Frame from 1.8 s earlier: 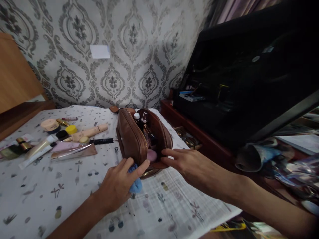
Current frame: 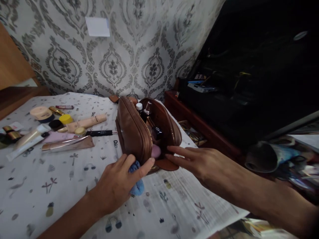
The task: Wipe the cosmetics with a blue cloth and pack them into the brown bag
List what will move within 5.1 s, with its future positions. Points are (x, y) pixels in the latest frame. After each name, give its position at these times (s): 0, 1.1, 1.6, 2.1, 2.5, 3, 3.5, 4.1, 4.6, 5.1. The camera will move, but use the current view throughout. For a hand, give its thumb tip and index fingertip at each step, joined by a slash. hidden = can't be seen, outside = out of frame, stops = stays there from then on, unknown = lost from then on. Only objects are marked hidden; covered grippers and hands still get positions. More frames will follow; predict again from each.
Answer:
blue cloth: (137, 183) (137, 180) (137, 181) (117, 178) (69, 178) (72, 179) (59, 192) (60, 194) (62, 191) (63, 190)
left hand: (123, 175)/(152, 158) (132, 173)/(154, 160) (133, 173)/(154, 159) (123, 172)/(133, 157) (81, 172)/(92, 158) (87, 170)/(95, 166) (80, 182)/(89, 179) (79, 184)/(87, 180) (79, 183)/(89, 177) (80, 181)/(89, 177)
right hand: (194, 161)/(166, 158) (184, 167)/(165, 166) unknown

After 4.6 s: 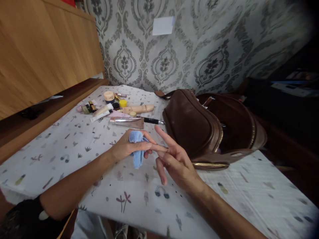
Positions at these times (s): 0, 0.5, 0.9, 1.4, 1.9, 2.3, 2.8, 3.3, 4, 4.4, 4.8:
blue cloth: (137, 147) (137, 147) (137, 146) (137, 145) (137, 145) (137, 145) (137, 146) (138, 143) (132, 133) (110, 105) (104, 93)
cream tube with white cap: (102, 112) (102, 112) (102, 112) (102, 112) (102, 112) (102, 112) (102, 112) (102, 112) (102, 112) (98, 116) (104, 92)
left hand: (154, 144)/(154, 145) (152, 144)/(154, 146) (153, 144)/(154, 145) (153, 142)/(154, 145) (153, 141)/(153, 145) (153, 143)/(153, 146) (152, 142)/(152, 145) (153, 141)/(152, 143) (138, 125)/(138, 130) (111, 108)/(113, 105) (111, 92)/(109, 88)
right hand: (157, 150)/(154, 125) (158, 150)/(153, 126) (157, 150)/(153, 126) (157, 154)/(152, 127) (158, 148)/(151, 128) (156, 146)/(150, 130) (158, 152)/(150, 130) (156, 148)/(151, 129) (148, 153)/(148, 131) (152, 148)/(139, 139) (151, 148)/(142, 137)

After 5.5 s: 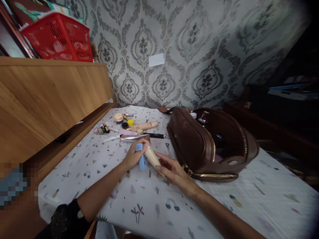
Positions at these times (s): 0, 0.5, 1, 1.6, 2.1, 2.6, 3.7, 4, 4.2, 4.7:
blue cloth: (141, 155) (134, 161) (141, 155) (142, 156) (141, 154) (140, 153) (144, 156) (144, 159) (145, 161) (155, 160)
cream tube with white cap: (152, 158) (153, 169) (157, 158) (156, 161) (156, 161) (157, 157) (152, 162) (151, 170) (153, 170) (160, 162)
left hand: (148, 142)/(149, 147) (151, 151)/(143, 157) (147, 142)/(152, 146) (149, 146)/(148, 151) (147, 143)/(147, 148) (146, 143)/(150, 144) (156, 154)/(155, 156) (156, 157)/(157, 164) (157, 154)/(155, 164) (164, 183)/(163, 146)
right hand: (155, 165)/(150, 152) (159, 170)/(147, 163) (158, 158)/(153, 153) (155, 167)/(153, 153) (157, 161)/(157, 148) (160, 155)/(156, 157) (158, 159)/(160, 158) (157, 160)/(155, 149) (157, 162)/(158, 151) (157, 161)/(161, 156)

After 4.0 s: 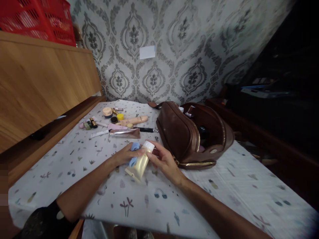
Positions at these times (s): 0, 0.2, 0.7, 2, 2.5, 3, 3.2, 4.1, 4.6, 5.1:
blue cloth: (134, 153) (135, 154) (145, 153) (135, 144) (190, 161) (210, 185) (210, 188) (215, 181) stops
cream tube with white cap: (141, 163) (143, 162) (150, 154) (148, 155) (248, 127) (236, 135) (227, 135) (212, 141) (214, 144) (213, 141)
brown leather cosmetics bag: (193, 135) (193, 135) (193, 135) (193, 135) (193, 135) (188, 134) (188, 135) (190, 130) stops
left hand: (146, 150)/(147, 156) (147, 147)/(144, 156) (154, 174)/(152, 138) (150, 140)/(143, 136) (219, 160)/(197, 138) (206, 192)/(213, 160) (203, 192)/(214, 161) (199, 172)/(211, 162) (197, 169)/(218, 161) (197, 172)/(214, 160)
right hand: (147, 153)/(145, 142) (147, 154)/(148, 144) (147, 154)/(150, 148) (152, 156)/(146, 146) (295, 136)/(261, 130) (240, 125)/(257, 136) (220, 121)/(246, 124) (210, 128)/(208, 132) (214, 135)/(208, 128) (220, 136)/(211, 128)

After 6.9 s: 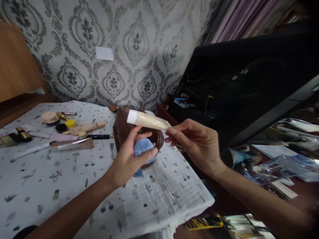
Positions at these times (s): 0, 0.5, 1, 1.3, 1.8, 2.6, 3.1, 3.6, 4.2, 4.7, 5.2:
blue cloth: (143, 152) (145, 134) (145, 161) (144, 160) (139, 134) (145, 134) stops
cream tube with white cap: (148, 121) (153, 120) (157, 137) (153, 134) (153, 139) (153, 140) (154, 140) (152, 141) (152, 140) (154, 139) (151, 141)
left hand: (155, 146)/(146, 126) (153, 134)/(150, 125) (140, 169)/(146, 164) (140, 170)/(146, 165) (142, 137)/(141, 134) (146, 134)/(150, 131) (144, 133)/(146, 132) (145, 133)/(145, 132) (147, 140)/(148, 132) (150, 139)/(151, 131) (144, 133)/(149, 129)
right hand: (167, 130)/(169, 136) (155, 129)/(157, 114) (153, 131)/(155, 126) (150, 130)/(151, 126) (149, 141)/(152, 139) (150, 138)/(150, 136) (150, 138)/(149, 136) (150, 138)/(149, 138) (152, 139)/(149, 135) (154, 139)/(147, 134) (163, 146)/(158, 145)

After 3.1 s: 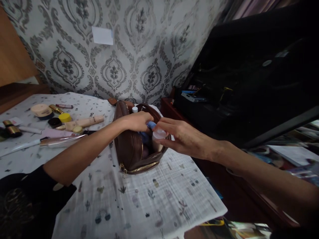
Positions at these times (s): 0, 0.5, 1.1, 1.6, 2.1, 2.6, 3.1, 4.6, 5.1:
blue cloth: (148, 130) (147, 131) (147, 131) (148, 132) (147, 130) (128, 125) (103, 169) (99, 165) (94, 157)
left hand: (147, 131)/(149, 130) (149, 131)/(148, 130) (151, 139)/(152, 129) (154, 139)/(155, 128) (147, 131)/(153, 126) (134, 122)/(137, 117) (105, 166)/(111, 159) (98, 166)/(105, 161) (89, 162)/(95, 157)
right hand: (155, 139)/(154, 136) (155, 138)/(153, 138) (157, 139)/(153, 134) (159, 139)/(151, 133) (171, 149)/(164, 148) (171, 161)/(163, 159) (168, 159)/(156, 141) (138, 189)/(120, 178) (94, 169)/(90, 148)

